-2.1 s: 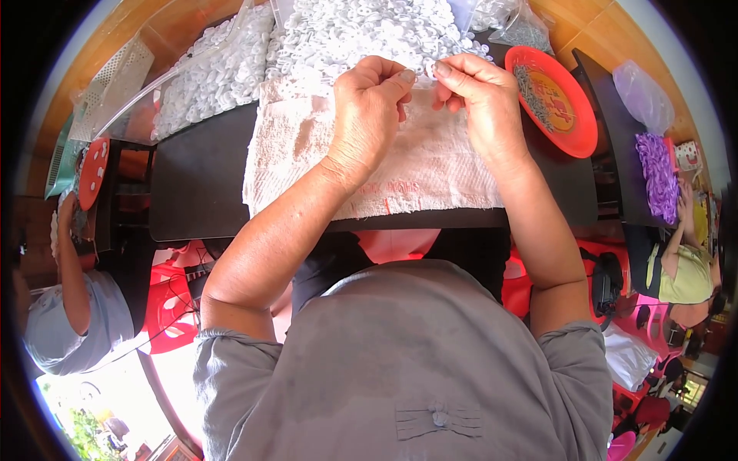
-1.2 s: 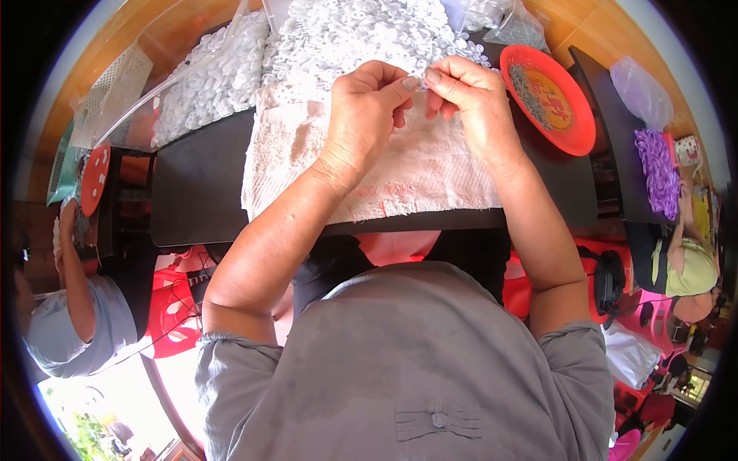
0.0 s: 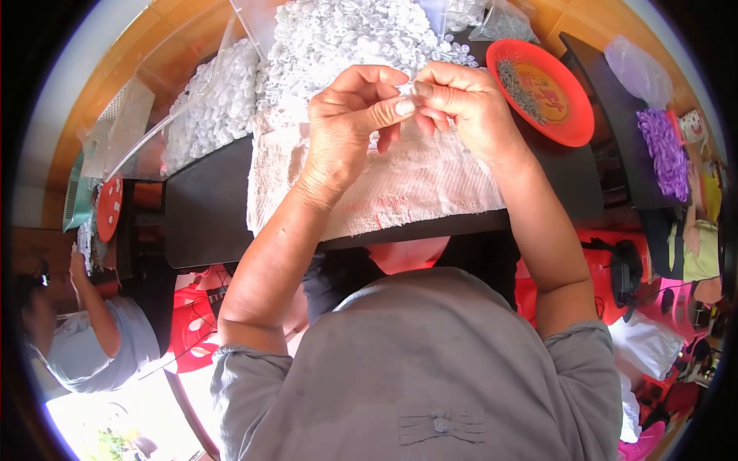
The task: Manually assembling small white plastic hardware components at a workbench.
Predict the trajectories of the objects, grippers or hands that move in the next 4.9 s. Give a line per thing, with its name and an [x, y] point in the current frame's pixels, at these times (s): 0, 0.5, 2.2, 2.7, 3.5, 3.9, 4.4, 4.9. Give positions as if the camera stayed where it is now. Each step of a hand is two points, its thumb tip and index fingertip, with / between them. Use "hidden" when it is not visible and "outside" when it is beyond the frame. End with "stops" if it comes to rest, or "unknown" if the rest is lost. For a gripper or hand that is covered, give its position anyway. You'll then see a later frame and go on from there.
white oval plastic piece: [407, 89] [409, 103] hidden [412, 102] [355, 66] [341, 90] [398, 99] [398, 101]
left hand: [410, 97]/[402, 89] [410, 110]/[404, 97] [363, 67]/[369, 82] [407, 113]/[409, 91] [368, 74]/[352, 70] [354, 91]/[341, 98] [398, 108]/[394, 112] [388, 109]/[394, 114]
right hand: [419, 81]/[422, 106] [418, 90]/[420, 121] [415, 124]/[411, 120] [420, 92]/[436, 111] [413, 95]/[418, 104] [405, 105]/[408, 101] [407, 90]/[407, 99] [410, 92]/[405, 91]

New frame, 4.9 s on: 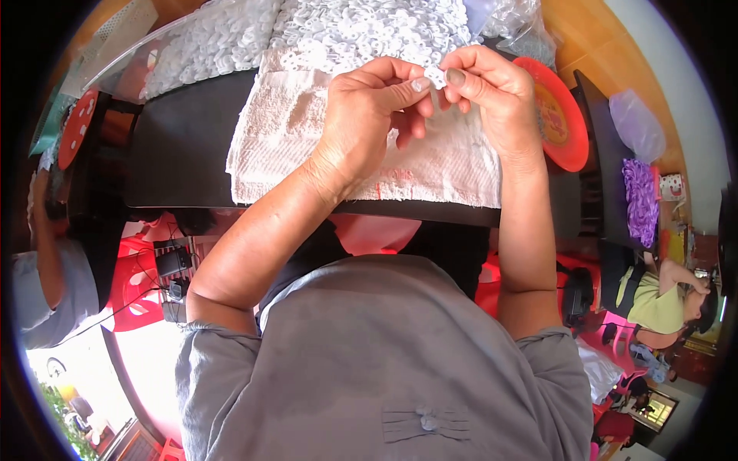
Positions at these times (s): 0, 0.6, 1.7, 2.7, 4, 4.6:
white oval plastic piece: [435, 76] [435, 77] [431, 97] [444, 104] hidden [419, 100]
left hand: [424, 80]/[427, 87] [425, 79]/[428, 91] [439, 114]/[424, 88] [432, 113]/[425, 94] [389, 130]/[381, 121] [419, 111]/[411, 99]
right hand: [450, 72]/[442, 70] [452, 69]/[440, 69] [445, 84]/[434, 93] [447, 84]/[437, 99] [430, 80]/[431, 88] [424, 87]/[424, 102]

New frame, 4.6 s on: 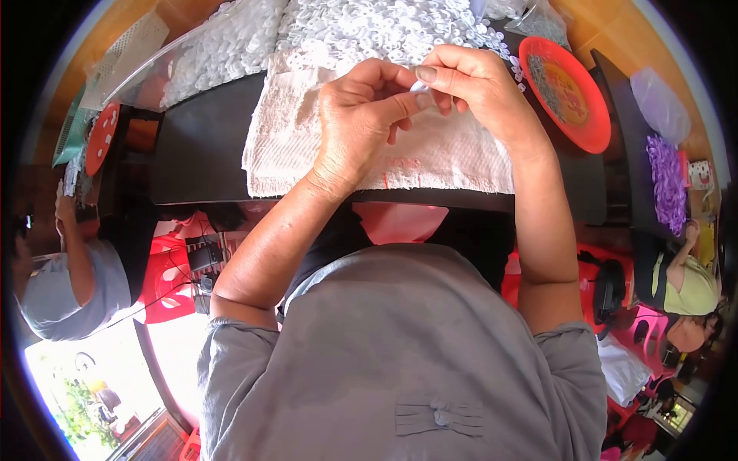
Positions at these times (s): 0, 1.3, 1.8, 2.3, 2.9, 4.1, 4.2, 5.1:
white oval plastic piece: [420, 86] [420, 85] [419, 84] [421, 87] outside hidden hidden hidden
left hand: [421, 97]/[413, 86] [422, 98]/[412, 72] [424, 99]/[412, 74] [427, 106]/[416, 78] [402, 101]/[398, 93] unknown
right hand: [422, 73]/[426, 87] [428, 68]/[434, 94] [427, 70]/[433, 93] [427, 71]/[429, 92] outside/[537, 1] [478, 46]/[473, 35] [475, 51]/[469, 38] [469, 47]/[467, 40]

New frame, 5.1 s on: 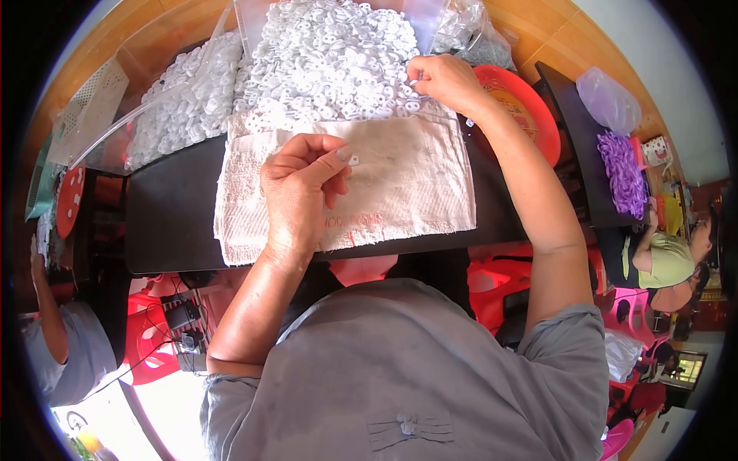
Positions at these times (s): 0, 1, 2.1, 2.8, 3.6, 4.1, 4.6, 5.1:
left hand: [340, 150]/[341, 147] [340, 154]/[341, 151] [332, 143]/[331, 142] [382, 125]/[377, 129] [339, 86]/[335, 95] [318, 113]/[313, 106] [332, 98]/[333, 92] [332, 100]/[320, 99]
right hand: [417, 85]/[415, 78] [450, 44]/[450, 45] [386, 139]/[381, 128] [403, 141]/[405, 135] [373, 92]/[374, 89] [379, 108]/[383, 107] [368, 108]/[371, 113] [378, 100]/[377, 101]

